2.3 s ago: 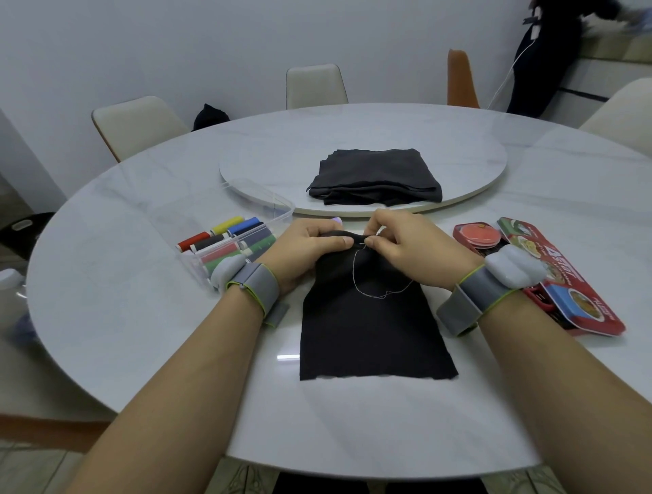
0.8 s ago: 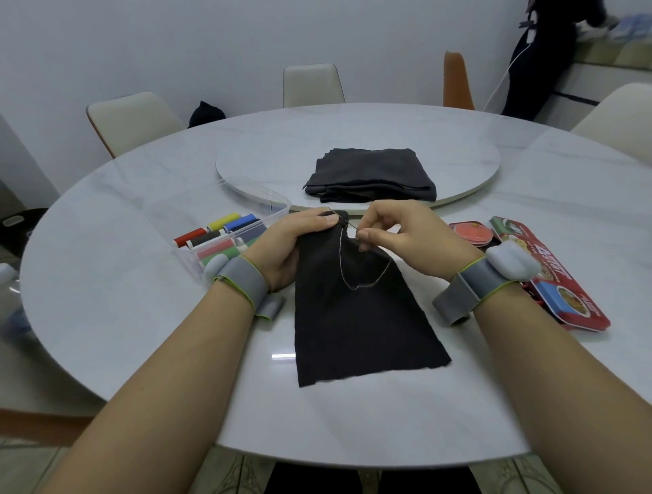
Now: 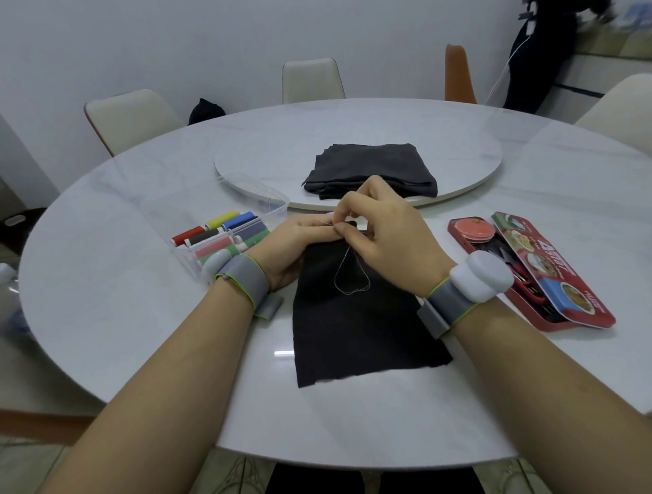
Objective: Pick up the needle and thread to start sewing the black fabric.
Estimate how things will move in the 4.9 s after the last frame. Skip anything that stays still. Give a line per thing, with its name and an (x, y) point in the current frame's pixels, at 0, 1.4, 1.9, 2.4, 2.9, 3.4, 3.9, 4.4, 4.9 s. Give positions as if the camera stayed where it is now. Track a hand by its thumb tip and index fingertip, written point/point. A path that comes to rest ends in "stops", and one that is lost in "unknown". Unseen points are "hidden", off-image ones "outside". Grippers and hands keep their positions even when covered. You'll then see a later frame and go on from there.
black fabric piece: (354, 314) (347, 318) (358, 311) (361, 307) stops
needle with white thread: (335, 222) (307, 213) (346, 232) (374, 219) (355, 217) (357, 220) (356, 232) (358, 235) (359, 238)
left hand: (344, 236)/(360, 230) (338, 232)/(349, 231) (337, 229)/(343, 231) (346, 232)/(349, 230) (343, 232)/(346, 229) (341, 228)/(344, 229) (340, 229)/(344, 224) (341, 227)/(347, 222) (337, 221)/(342, 217)
right hand: (338, 222)/(339, 222) (315, 207)/(313, 212) (345, 242)/(358, 244) (364, 244)/(372, 242) (363, 217)/(354, 207) (370, 224)/(364, 229) (363, 231)/(359, 231) (364, 234)/(364, 241) (365, 235)/(361, 236)

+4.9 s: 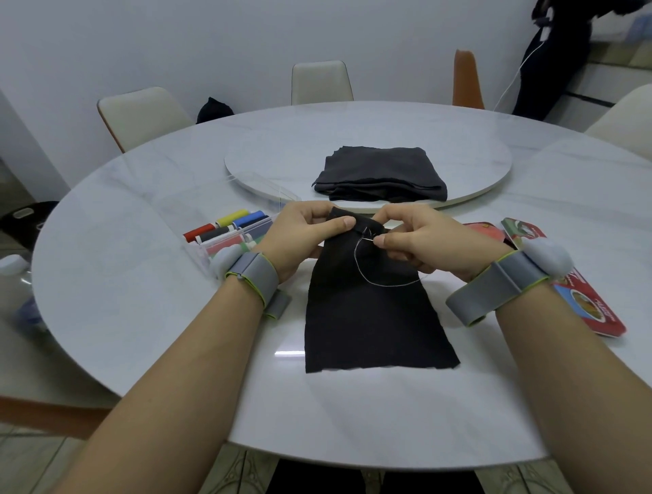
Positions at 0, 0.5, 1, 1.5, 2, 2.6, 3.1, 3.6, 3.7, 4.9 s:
needle with white thread: (370, 240) (368, 233) (367, 239) (366, 237) (365, 227) (361, 214) (351, 215) (343, 222) (351, 224) (303, 233)
left hand: (349, 223)/(354, 219) (353, 229)/(354, 220) (355, 230)/(355, 221) (355, 229)/(356, 220) (356, 225)/(362, 221) (349, 210)/(355, 204) (357, 219)/(358, 218) stops
right hand: (377, 238)/(372, 238) (374, 230)/(372, 233) (373, 237)/(375, 243) (371, 236)/(376, 242) (371, 225)/(375, 228) (378, 222)/(370, 202) (367, 221)/(369, 212) (353, 223)/(357, 220) (354, 216)/(357, 216) (315, 227)/(311, 219)

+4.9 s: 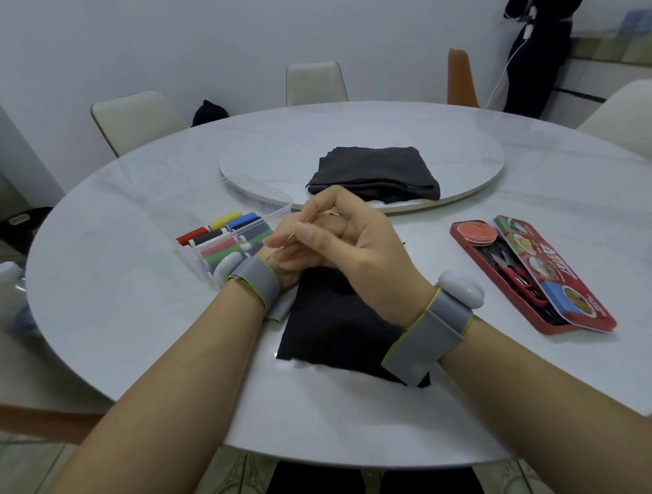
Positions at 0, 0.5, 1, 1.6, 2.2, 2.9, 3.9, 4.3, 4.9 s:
black fabric piece: hidden hidden (348, 317) (356, 306) stops
needle with white thread: (293, 234) (269, 269) (305, 225) (365, 166) (362, 192) (346, 184) (387, 157) (356, 228) (353, 229)
right hand: (305, 228)/(301, 221) (272, 268)/(272, 265) (312, 227)/(316, 228) (373, 182)/(363, 186) (377, 201)/(373, 209) (358, 204)/(353, 214) (390, 168)/(384, 175) (374, 232)/(364, 237) (359, 226)/(358, 237)

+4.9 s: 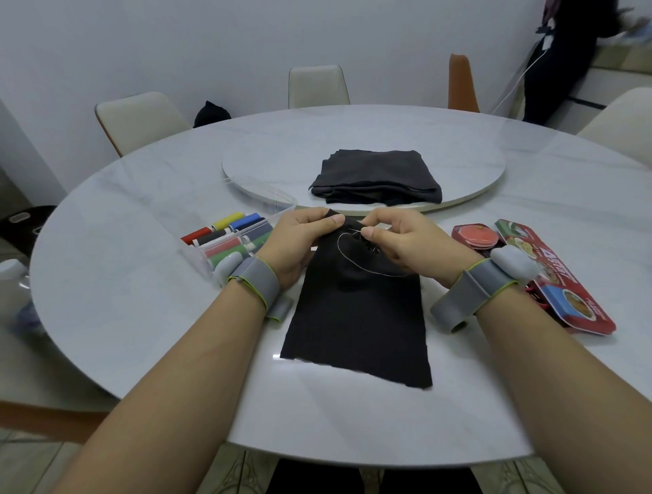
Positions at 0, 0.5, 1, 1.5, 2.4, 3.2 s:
needle with white thread: (358, 231) (361, 232) (366, 236) (361, 231) (354, 217) (356, 219)
left hand: (342, 220)/(351, 223) (343, 221)/(351, 222) (352, 228)/(350, 231) (346, 223)/(347, 228) (353, 227)/(361, 230) (347, 218)/(353, 221)
right hand: (363, 228)/(362, 239) (367, 228)/(365, 237) (372, 229)/(371, 236) (368, 228)/(364, 234) (363, 215)/(364, 209) (365, 220)/(368, 217)

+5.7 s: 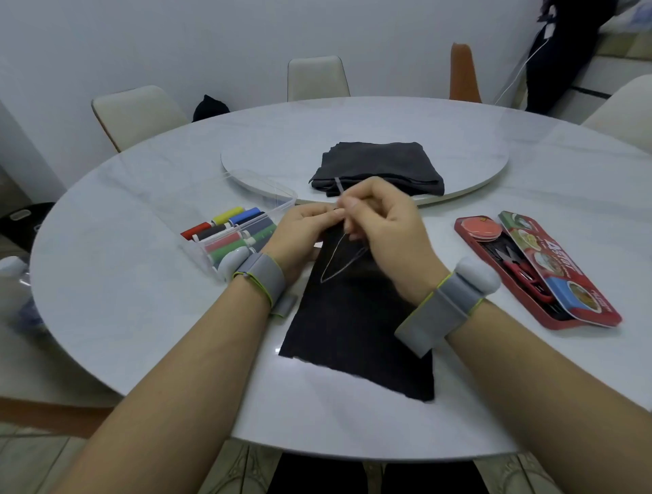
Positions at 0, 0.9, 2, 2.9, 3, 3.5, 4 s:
black fabric piece: (357, 314) (365, 303) stops
needle with white thread: (340, 190) (364, 215) (362, 229) (359, 216) (361, 215) (352, 214) (359, 216)
left hand: (344, 215)/(347, 226) (343, 215)/(348, 219) (347, 217)/(351, 218) (347, 208)/(353, 216) (348, 210)/(353, 217) (350, 212)/(348, 216) (346, 206)/(345, 209)
right hand: (349, 202)/(343, 207) (378, 219)/(366, 220) (371, 228)/(365, 232) (370, 218)/(371, 221) (371, 216)/(372, 219) (365, 219)/(360, 184) (371, 227)/(385, 230)

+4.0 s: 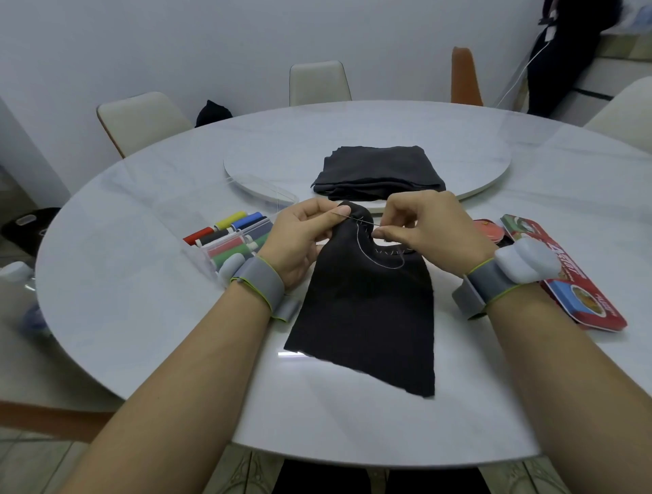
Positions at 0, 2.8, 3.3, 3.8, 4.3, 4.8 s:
black fabric piece: (367, 304) (350, 325) (355, 325) (355, 354) (360, 314) (361, 312)
needle with white thread: (361, 221) (320, 215) (353, 207) (298, 259) (377, 204) (375, 204)
left hand: (348, 211)/(347, 214) (338, 223)/(344, 226) (352, 222)/(349, 224) (347, 216)/(351, 221) stops
right hand: (373, 232)/(387, 235) (326, 216)/(326, 217) (355, 215)/(358, 223) (300, 261)/(301, 271) (369, 215)/(361, 217) (379, 203)/(375, 215)

